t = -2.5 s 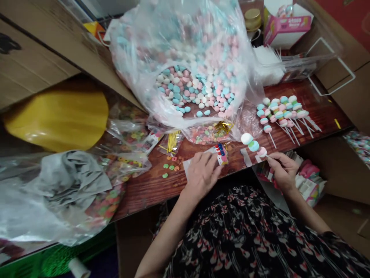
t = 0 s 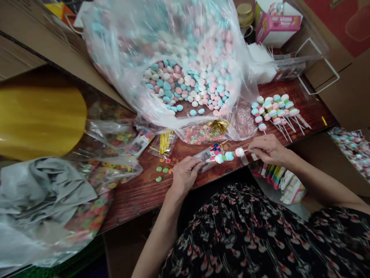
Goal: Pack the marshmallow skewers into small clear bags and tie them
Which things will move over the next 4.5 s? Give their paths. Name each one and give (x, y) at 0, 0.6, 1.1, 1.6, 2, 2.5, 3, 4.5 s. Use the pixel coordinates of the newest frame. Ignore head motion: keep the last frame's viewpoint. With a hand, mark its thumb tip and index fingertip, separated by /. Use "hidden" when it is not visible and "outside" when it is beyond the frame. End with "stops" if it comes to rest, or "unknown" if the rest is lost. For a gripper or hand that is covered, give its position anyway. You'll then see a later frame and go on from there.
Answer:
white, blue and pink marshmallow skewer: (231, 156) (236, 155) (232, 158) (226, 162) (223, 162) (224, 164) (221, 164) (214, 166)
small clear printed bag: (203, 164) (207, 163) (208, 165) (206, 167) (206, 168) (210, 170) (210, 169) (201, 170)
left hand: (203, 163)/(204, 164) (206, 161)/(208, 162) (207, 163)/(209, 163) (206, 165)/(209, 165) (211, 172)/(209, 160) (218, 176)/(224, 156) (213, 173)/(219, 146) (211, 177)/(210, 170)
right hand: (251, 150)/(248, 154) (254, 156)/(254, 161) (252, 156)/(249, 159) (248, 162)/(243, 163) (244, 160)/(242, 162) (251, 161)/(243, 160) (242, 154)/(240, 156) (237, 163)/(231, 163)

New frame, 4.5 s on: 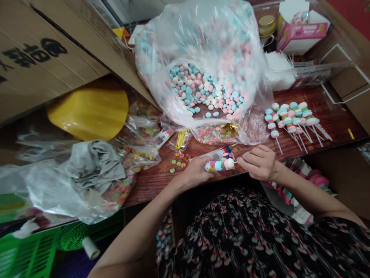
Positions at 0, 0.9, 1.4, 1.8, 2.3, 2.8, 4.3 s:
white, blue and pink marshmallow skewer: (221, 165) (221, 164) (223, 167) (221, 171) (211, 169) (210, 162) (215, 172)
small clear printed bag: (209, 167) (213, 168) (214, 170) (217, 172) (210, 170) (210, 164) (214, 172)
left hand: (217, 175)/(218, 169) (218, 172)/(217, 167) (225, 179)/(222, 172) (230, 183)/(225, 177) (219, 164)/(222, 168) (211, 149)/(214, 145) (221, 176)/(219, 180)
right hand: (242, 164)/(237, 164) (241, 160)/(236, 160) (240, 158)/(237, 160) (233, 171)/(232, 172) (233, 157)/(230, 161) (224, 150)/(221, 137) (221, 167)/(223, 168)

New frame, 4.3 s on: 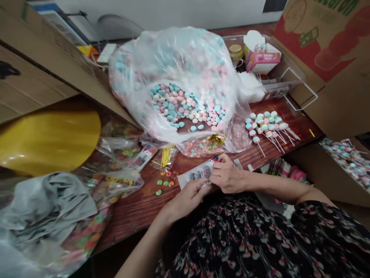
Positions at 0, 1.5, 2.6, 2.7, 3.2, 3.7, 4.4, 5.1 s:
white, blue and pink marshmallow skewer: (207, 185) (201, 185) (206, 184) (206, 182) (209, 196) (209, 203) (202, 160) (214, 182)
small clear printed bag: (206, 186) (201, 189) (205, 187) (206, 186) (207, 198) (207, 204) (201, 158) (214, 183)
gold twist tie: hidden (216, 138) (202, 168) (203, 166) (217, 175) (222, 190) (211, 176) hidden
left hand: (214, 188)/(213, 194) (205, 170)/(207, 174) (206, 169)/(207, 177) (207, 169)/(208, 176) (221, 182)/(220, 187) (226, 199)/(228, 201) (217, 176)/(220, 172) (199, 194)/(204, 188)
right hand: (213, 179)/(215, 180) (219, 141)/(220, 144) (213, 170)/(209, 163) (214, 172)/(213, 170) (224, 178)/(223, 181) (231, 198)/(228, 199) (216, 172)/(221, 177) (200, 187)/(206, 189)

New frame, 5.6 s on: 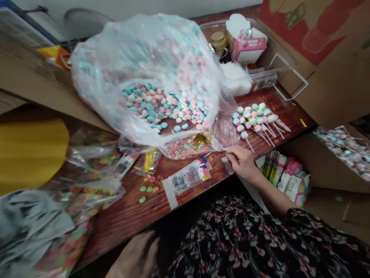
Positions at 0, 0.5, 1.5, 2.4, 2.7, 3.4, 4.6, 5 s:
blue and pink marshmallow skewer: (241, 129) (241, 129) (251, 135) (249, 138) (250, 138) (250, 138) (252, 141) (221, 167)
right hand: (230, 155)/(227, 157) (252, 138)/(250, 138) (253, 131)/(255, 135) (254, 135)/(256, 138) (258, 134)/(259, 137) (255, 135)/(260, 137) (266, 136)/(266, 141) (240, 164)/(233, 166)

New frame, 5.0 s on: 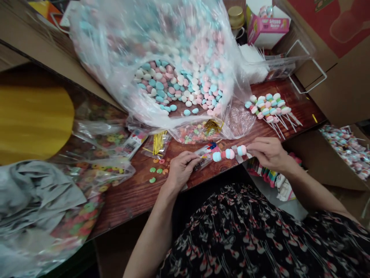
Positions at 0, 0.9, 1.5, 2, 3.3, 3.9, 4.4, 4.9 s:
blue and pink marshmallow skewer: (231, 154) (217, 157) (210, 161) (211, 166) (211, 169) (209, 163) (210, 168) (211, 172)
small clear printed bag: (199, 162) (201, 162) (197, 168) (202, 170) (205, 170) (197, 170) (199, 175) (203, 178)
left hand: (200, 159)/(202, 160) (210, 165)/(211, 156) (203, 177)/(203, 167) (216, 180)/(211, 178) (223, 182)/(217, 172) (207, 180)/(207, 171) (214, 188)/(211, 178) (218, 190)/(210, 180)
right hand: (253, 150)/(246, 153) (235, 153)/(232, 156) (230, 155)/(225, 157) (227, 160)/(225, 161) (224, 165)/(224, 165) (230, 159)/(222, 158) (228, 163)/(222, 161) (227, 161)/(223, 165)

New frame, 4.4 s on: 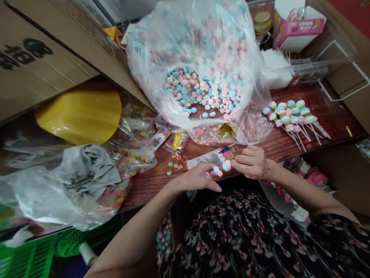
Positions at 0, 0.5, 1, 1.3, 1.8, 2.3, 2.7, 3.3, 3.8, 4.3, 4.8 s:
blue and pink marshmallow skewer: (219, 170) (220, 174) (218, 167) (218, 173) (217, 170) (219, 167) (218, 170) (217, 166) (212, 176) (213, 165) (217, 165)
small clear printed bag: (209, 175) (212, 178) (210, 173) (213, 176) (213, 173) (216, 169) (216, 170) (216, 167) (211, 178) (213, 167) (218, 168)
left hand: (221, 190)/(220, 180) (224, 192)/(219, 181) (226, 189)/(227, 170) (228, 189)/(230, 170) (223, 184)/(223, 176) (227, 176)/(224, 171) (228, 175)/(223, 171) (226, 171)/(224, 168) (222, 166)/(223, 165) (213, 152)/(214, 152) (214, 156)/(218, 161)
right hand: (237, 168)/(232, 166) (236, 166)/(232, 169) (230, 164)/(232, 163) (232, 169)/(230, 169) (233, 165)/(232, 163) (235, 164)/(232, 165) (227, 169)/(225, 171) (232, 161)/(232, 163) (226, 161)/(217, 164) (221, 156)/(219, 154) (220, 153)/(215, 154)

